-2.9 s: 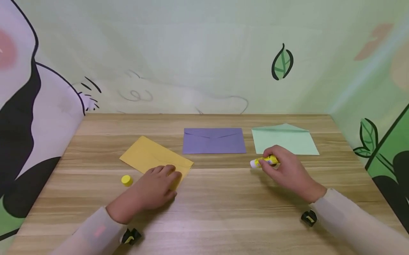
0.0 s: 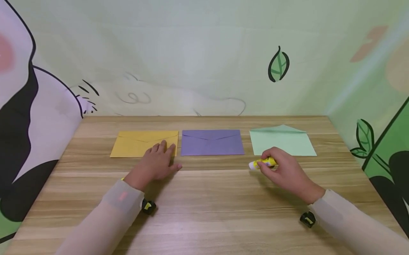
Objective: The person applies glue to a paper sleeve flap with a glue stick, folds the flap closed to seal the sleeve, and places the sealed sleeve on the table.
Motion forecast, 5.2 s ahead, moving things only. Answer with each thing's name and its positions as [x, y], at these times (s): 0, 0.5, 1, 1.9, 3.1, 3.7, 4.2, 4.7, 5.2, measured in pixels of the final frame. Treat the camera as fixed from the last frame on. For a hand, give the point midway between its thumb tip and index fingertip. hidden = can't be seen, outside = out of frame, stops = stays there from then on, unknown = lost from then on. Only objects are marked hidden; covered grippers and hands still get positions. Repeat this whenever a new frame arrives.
mint green envelope: [282, 142] [282, 142] [282, 142] [282, 142] [283, 146] [281, 148] [279, 158] [275, 172] [268, 179]
yellow glue stick: [264, 164] [267, 164] [271, 163] [285, 166] [286, 167] [285, 168] [285, 168] [284, 169] [281, 169]
left hand: [178, 152] [183, 153] [202, 153] [244, 157] [252, 164] [253, 167] [251, 177] [247, 188] [235, 196]
right hand: [255, 160] [257, 160] [260, 159] [275, 161] [275, 162] [274, 162] [274, 163] [273, 164] [270, 165]

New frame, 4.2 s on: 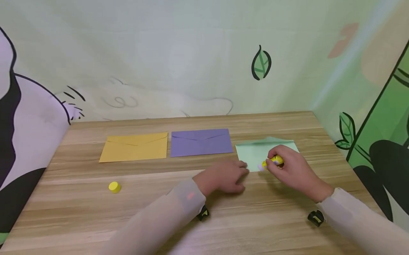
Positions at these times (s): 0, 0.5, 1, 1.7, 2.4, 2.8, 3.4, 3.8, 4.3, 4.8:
mint green envelope: [265, 154] [261, 168] [255, 175] [226, 184] [211, 188] [207, 190] stops
yellow glue stick: [272, 163] [270, 165] [268, 165] [260, 166] [260, 166] [257, 167] [255, 167] [254, 167] [252, 167] [247, 164]
left hand: [241, 174] [237, 186] [225, 194] [193, 205] [179, 210] [177, 206] [179, 185] stops
right hand: [261, 159] [260, 160] [257, 161] [250, 163] [251, 162] [248, 163] [247, 164] [246, 163] [243, 163] [238, 160]

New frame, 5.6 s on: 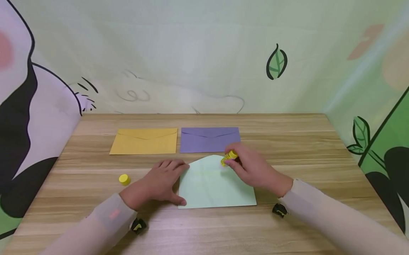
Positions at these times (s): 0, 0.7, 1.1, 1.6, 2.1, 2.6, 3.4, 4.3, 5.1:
yellow glue stick: [228, 159] [190, 170] [186, 169] [185, 168] [197, 168] [211, 168] [233, 167] [250, 167] [220, 170]
right hand: [221, 157] [188, 167] [183, 167] [182, 165] [194, 163] [207, 164] [228, 163] [244, 164] [216, 166]

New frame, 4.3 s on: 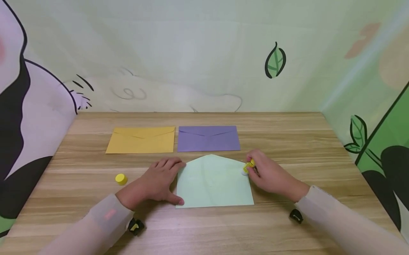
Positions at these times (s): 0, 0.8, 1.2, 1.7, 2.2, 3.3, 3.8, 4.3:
yellow glue stick: [249, 166] [218, 169] [198, 169] [185, 169] [201, 169] [241, 167] [250, 168] [250, 168]
right hand: [242, 163] [214, 166] [195, 165] [183, 166] [199, 165] [235, 164] [243, 165] [244, 165]

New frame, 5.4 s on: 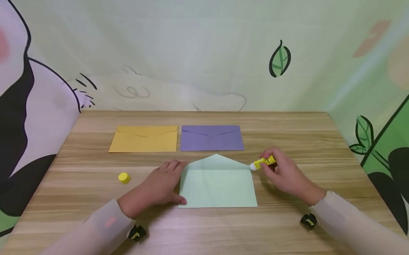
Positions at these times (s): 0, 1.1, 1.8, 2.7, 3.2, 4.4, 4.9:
left hand: [187, 177] [185, 181] [189, 181] [198, 184] [199, 182] [209, 181] [211, 179]

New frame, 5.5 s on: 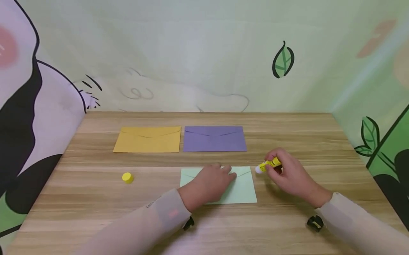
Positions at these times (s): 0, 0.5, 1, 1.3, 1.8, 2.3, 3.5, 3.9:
mint green envelope: [225, 188] [229, 190] [229, 191] [229, 191] [227, 188] [221, 186] [246, 183] [255, 180]
left hand: [224, 176] [230, 174] [234, 172] [235, 173] [222, 177] [200, 184] [215, 183] [224, 181]

